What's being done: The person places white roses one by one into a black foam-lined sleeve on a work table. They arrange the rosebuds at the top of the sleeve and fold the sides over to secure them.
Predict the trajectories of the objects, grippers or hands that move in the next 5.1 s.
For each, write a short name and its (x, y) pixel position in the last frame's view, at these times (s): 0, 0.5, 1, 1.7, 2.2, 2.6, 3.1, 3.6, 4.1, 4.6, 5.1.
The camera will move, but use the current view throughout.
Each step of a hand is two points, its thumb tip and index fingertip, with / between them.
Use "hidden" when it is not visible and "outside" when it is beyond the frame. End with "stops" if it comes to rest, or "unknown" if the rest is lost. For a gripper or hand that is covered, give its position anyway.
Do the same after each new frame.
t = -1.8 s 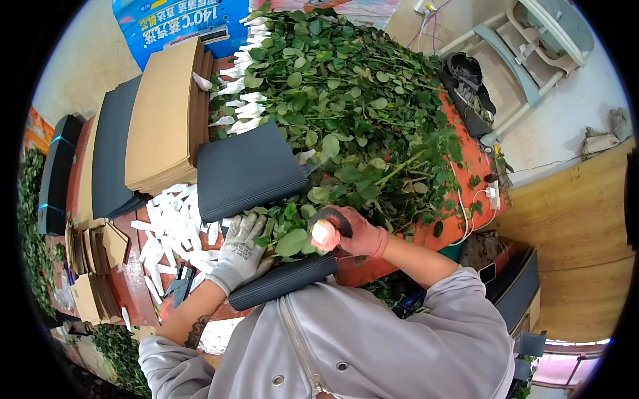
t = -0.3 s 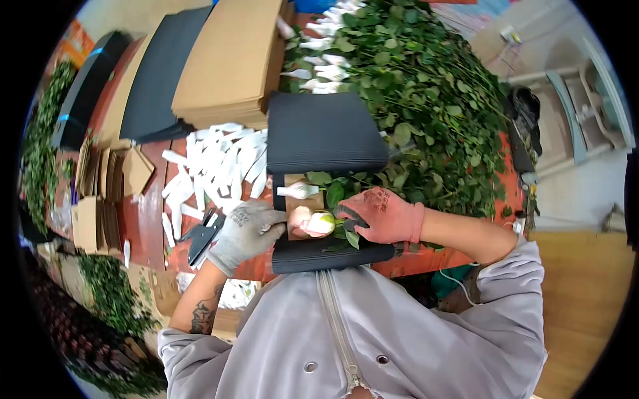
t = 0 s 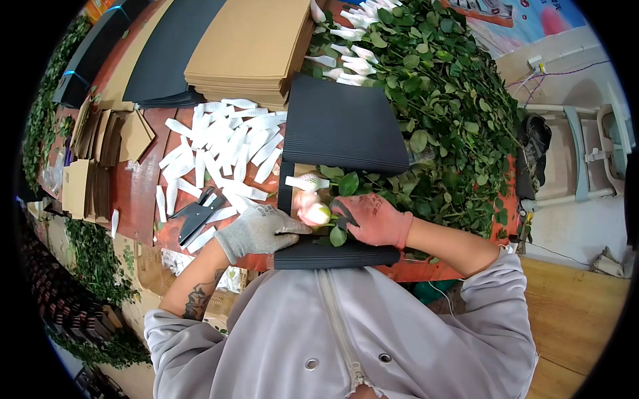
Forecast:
pale pink rose with leafy stem: (318, 214) (310, 214) (314, 217) (314, 217) (310, 197) (312, 194) (305, 200) stops
left hand: (296, 238)/(301, 231) (296, 238)/(312, 232) (304, 217)/(302, 211) (301, 221)/(300, 219) (298, 234)/(311, 225) (298, 237)/(310, 230) (298, 224)/(307, 204) (296, 184)/(286, 182) (225, 177)/(222, 170) (311, 233)/(317, 206) (309, 231)/(312, 205)
right hand: (347, 226)/(335, 200) (339, 225)/(328, 208) (336, 237)/(337, 223) (331, 230)/(335, 215) (331, 232)/(324, 212) (329, 213)/(328, 191) (332, 201)/(333, 179) (337, 197)/(329, 178) (334, 194)/(328, 179) (336, 198)/(328, 183) (403, 55)/(403, 52)

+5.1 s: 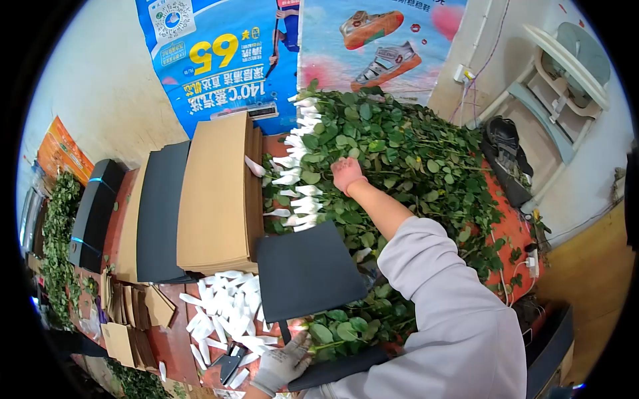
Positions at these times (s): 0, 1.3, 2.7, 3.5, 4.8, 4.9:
pale rose with long leafy stem: hidden (421, 223) (315, 325) (304, 314) stops
left hand: (310, 360)/(307, 341) (323, 390)/(293, 297) (315, 356)/(304, 331) (315, 360)/(306, 332) (299, 342)/(302, 330) (301, 343)/(304, 333)
right hand: (338, 174)/(338, 169) (505, 237)/(499, 220) (356, 319)/(348, 320) (325, 322)/(312, 314) (336, 351)/(328, 338) (332, 352)/(326, 343)

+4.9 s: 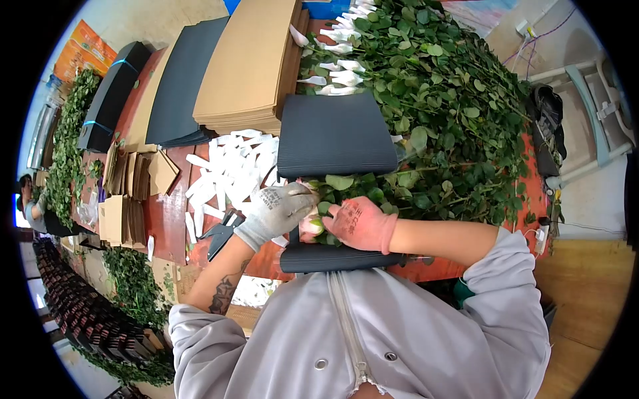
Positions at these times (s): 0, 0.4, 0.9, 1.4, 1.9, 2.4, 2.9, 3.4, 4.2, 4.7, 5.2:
left hand: (310, 209)/(316, 198) (311, 226)/(313, 217) (314, 231)/(315, 221) (308, 231)/(312, 223) (301, 245)/(318, 240) (300, 241)/(311, 228) (298, 240)/(310, 226) (304, 230)/(307, 207) (307, 213)/(307, 200) (306, 212)/(306, 200) (302, 200)/(304, 190)
right hand: (340, 230)/(337, 218) (334, 229)/(336, 220) (336, 242)/(340, 230) (336, 234)/(339, 224) (327, 230)/(326, 219) (330, 226)/(328, 218) (332, 215)/(329, 206) (327, 212)/(330, 199) (332, 187)/(329, 178) (336, 195)/(335, 185) (342, 180)/(341, 164)

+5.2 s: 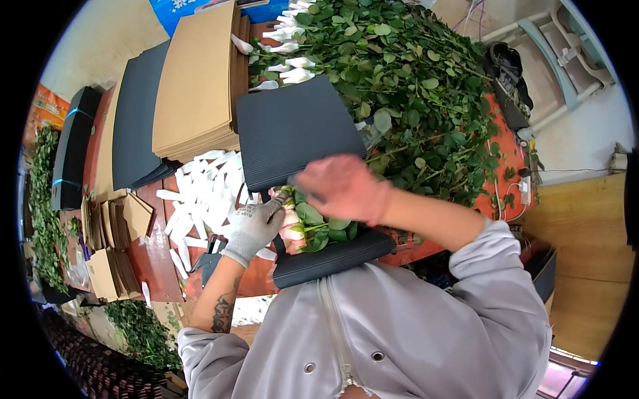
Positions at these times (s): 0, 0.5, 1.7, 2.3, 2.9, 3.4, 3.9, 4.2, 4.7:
black corrugated sheet: (297, 131) (331, 135) (311, 219) (326, 217) (334, 211) stops
small brown cardboard piece: (137, 215) (137, 215) (132, 214) (298, 199) (311, 206) (311, 206) (304, 220) stops
bunch of roses with white mesh sleeves: hidden hidden (301, 74) (301, 74) (301, 74) (301, 74) (301, 74) (318, 81) (358, 36)
left hand: (280, 211)/(278, 200) (243, 203)/(183, 153) (134, 226)/(115, 231) (272, 261)/(292, 235) (309, 275)/(300, 270) (314, 272)/(307, 265) (311, 270)/(308, 254) (307, 277)/(309, 237) (356, 110)/(360, 100)
right hand: (315, 183)/(310, 167) (399, 81)/(374, 114) (322, 242)/(303, 227) (324, 201)/(317, 174) (318, 214)/(323, 212) (317, 222)/(325, 210) (325, 96)/(322, 67) (340, 89)/(330, 71) (386, 43)/(379, 27)

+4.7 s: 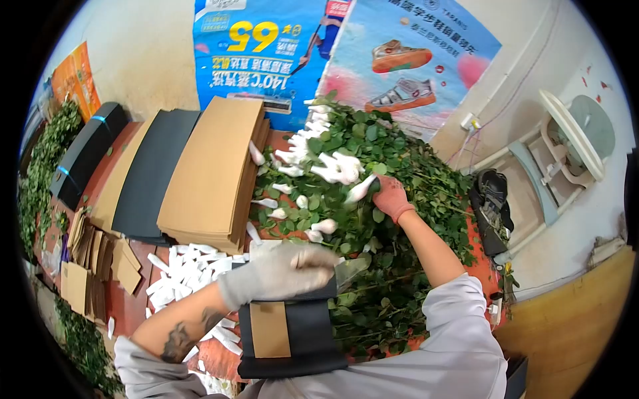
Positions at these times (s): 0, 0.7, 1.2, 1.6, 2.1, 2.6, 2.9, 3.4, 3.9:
bunch of roses with white mesh sleeves: (354, 180) (404, 180) (404, 193) (383, 195) (402, 201) (415, 193) (415, 187) (408, 197) (400, 197)
single rose with white mesh sleeve: hidden hidden hidden hidden (363, 167) (349, 163) (345, 187) (347, 196) (378, 212)
left hand: (328, 277)/(336, 264) (385, 175)/(384, 163) (393, 191)/(398, 186) (371, 174)/(380, 173) (369, 151)/(380, 165) (370, 156)/(368, 157) (366, 177)/(368, 171) (385, 218)/(379, 199) (395, 207)/(394, 192)
right hand: (377, 190)/(375, 173) (413, 192)/(420, 175) (409, 206)/(415, 181) (400, 215)/(405, 184) (406, 216)/(414, 195) (412, 212)/(426, 187) (411, 207)/(427, 183) (402, 208)/(409, 183) (412, 214)/(419, 184)

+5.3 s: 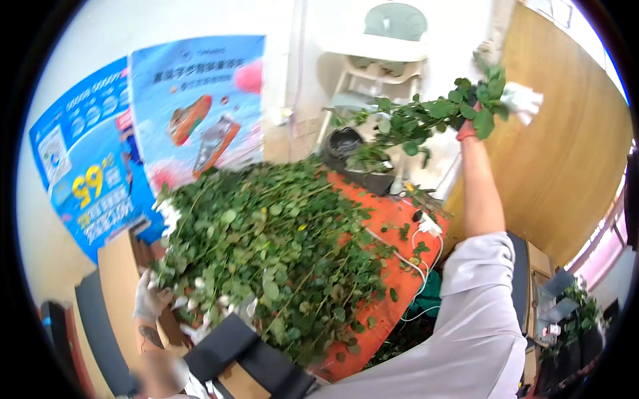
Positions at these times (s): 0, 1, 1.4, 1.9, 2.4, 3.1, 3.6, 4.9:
bunch of roses with white mesh sleeves: (467, 106) (251, 370) (262, 376) (261, 376) (262, 374) (253, 372) (260, 355) (246, 379)
left hand: (146, 270)/(152, 275) outside outside (231, 398)/(232, 397) outside (248, 397)/(236, 383) outside/(196, 396) outside
right hand: (472, 96)/(476, 90) (256, 364)/(245, 359) (271, 371)/(257, 363) (293, 370)/(255, 364) (280, 370)/(257, 354) (280, 361)/(257, 351) (275, 349)/(253, 345) (259, 380)/(245, 373)

